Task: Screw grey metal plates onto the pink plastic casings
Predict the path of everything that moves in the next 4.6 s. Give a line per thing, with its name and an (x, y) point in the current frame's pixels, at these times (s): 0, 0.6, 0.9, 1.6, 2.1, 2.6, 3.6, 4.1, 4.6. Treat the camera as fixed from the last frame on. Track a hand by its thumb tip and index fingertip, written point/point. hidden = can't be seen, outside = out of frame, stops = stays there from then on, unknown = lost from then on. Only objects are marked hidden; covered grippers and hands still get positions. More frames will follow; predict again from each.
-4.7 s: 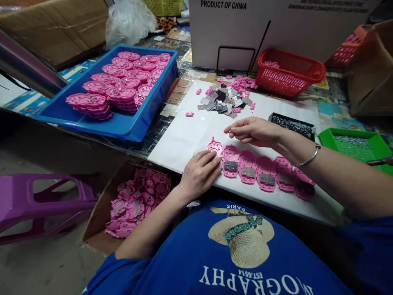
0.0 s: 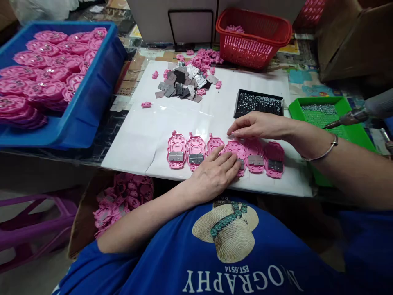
left hand: (236, 173)/(241, 163) (232, 171)/(241, 163) (233, 171)/(241, 163) (232, 171)/(241, 163) (187, 172)/(185, 157) (182, 170)/(185, 158) (181, 169)/(184, 158) (181, 169)/(185, 158) (261, 183)/(269, 169)
right hand: (232, 137)/(229, 139) (231, 137)/(234, 141) (229, 139)/(234, 140) (226, 129)/(232, 134) (185, 126)/(184, 127) (176, 130)/(177, 132) (172, 134)/(174, 132) (215, 110)/(216, 107) (253, 136)/(253, 132)

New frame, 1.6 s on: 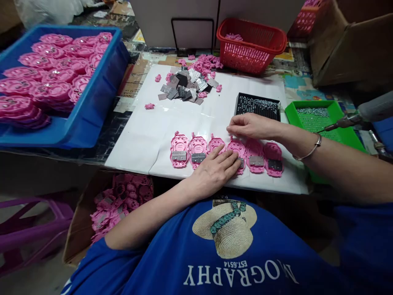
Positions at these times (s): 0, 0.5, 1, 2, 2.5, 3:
left hand: (232, 170)/(241, 162) (188, 171)/(187, 157) (184, 169)/(187, 157) (183, 168)/(186, 158) (182, 168)/(187, 157) (260, 181)/(267, 167)
right hand: (226, 130)/(231, 135) (186, 127)/(186, 128) (178, 131)/(178, 133) (173, 135)/(176, 133) (216, 112)/(217, 109) (251, 136)/(251, 133)

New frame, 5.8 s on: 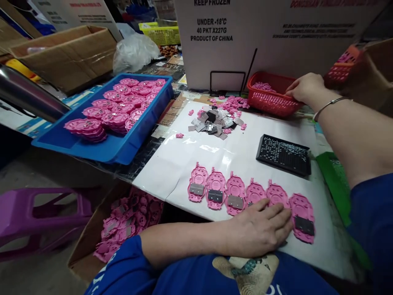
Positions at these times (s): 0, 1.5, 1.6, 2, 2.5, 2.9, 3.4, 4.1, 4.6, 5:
small pink plastic clip: (191, 112) (191, 112) (191, 112) (191, 112) (191, 112) (191, 112) (191, 112) hidden hidden (174, 119)
small pink plastic clip: (244, 126) (244, 126) (244, 126) (244, 126) (244, 126) (244, 126) hidden hidden (236, 111) (228, 115)
left hand: (286, 242)/(294, 223) (299, 235)/(313, 227) (299, 236)/(315, 228) (302, 235)/(314, 227) (301, 236)/(314, 229) (267, 171)/(263, 174) (229, 129)/(228, 129) (195, 104)/(197, 104) (192, 114)/(188, 111) (173, 106)/(175, 112)

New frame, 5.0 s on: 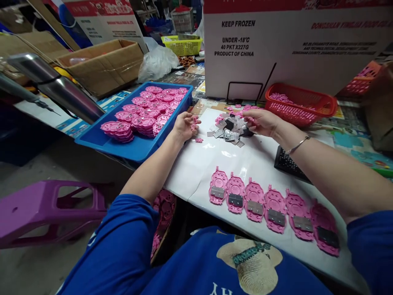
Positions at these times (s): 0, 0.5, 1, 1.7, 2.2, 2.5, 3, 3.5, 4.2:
left hand: (196, 112)/(196, 117) (202, 138)/(200, 139) (205, 144)/(199, 143) (257, 203)/(251, 200) (301, 223)/(284, 220) (340, 246)/(331, 242) (323, 236)/(321, 230) (321, 235)/(319, 230) (319, 235)/(317, 233)
right hand: (239, 116)/(244, 118) (214, 116)/(218, 112) (227, 119)/(231, 124) (257, 202)/(258, 202) (312, 232)/(304, 223) (352, 246)/(341, 234) (331, 212)/(319, 204) (324, 208)/(315, 205) (321, 207)/(320, 211)

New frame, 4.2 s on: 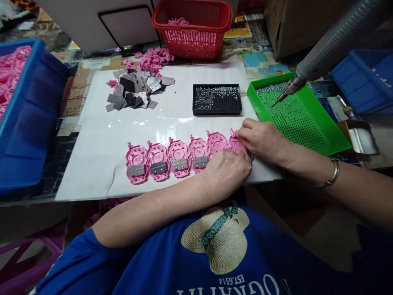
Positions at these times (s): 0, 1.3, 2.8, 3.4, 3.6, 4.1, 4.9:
left hand: (236, 161)/(239, 160) (221, 136)/(218, 144) (212, 163)/(217, 157) (213, 162)/(216, 162) (212, 161)/(218, 160) (194, 133)/(201, 123) (190, 136)/(197, 128)
right hand: (239, 137)/(241, 140) (232, 128)/(232, 123) (219, 137)/(216, 137) (217, 137)/(221, 140) (219, 137)/(222, 141) (196, 156)/(198, 143) (195, 147)/(195, 147)

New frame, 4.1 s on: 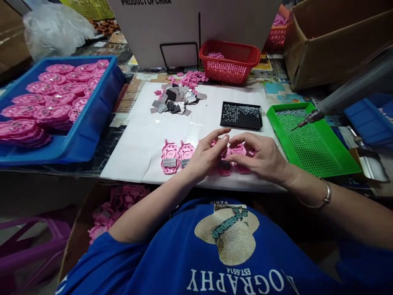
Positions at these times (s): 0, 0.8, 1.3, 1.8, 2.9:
left hand: (231, 136)/(233, 130) (228, 137)/(229, 133) (227, 133)/(232, 133) (224, 142)/(226, 137) (221, 158)/(224, 150)
right hand: (227, 154)/(230, 145) (227, 148)/(226, 147) (221, 144)/(229, 153) (228, 145)/(228, 140) (231, 146)/(226, 143)

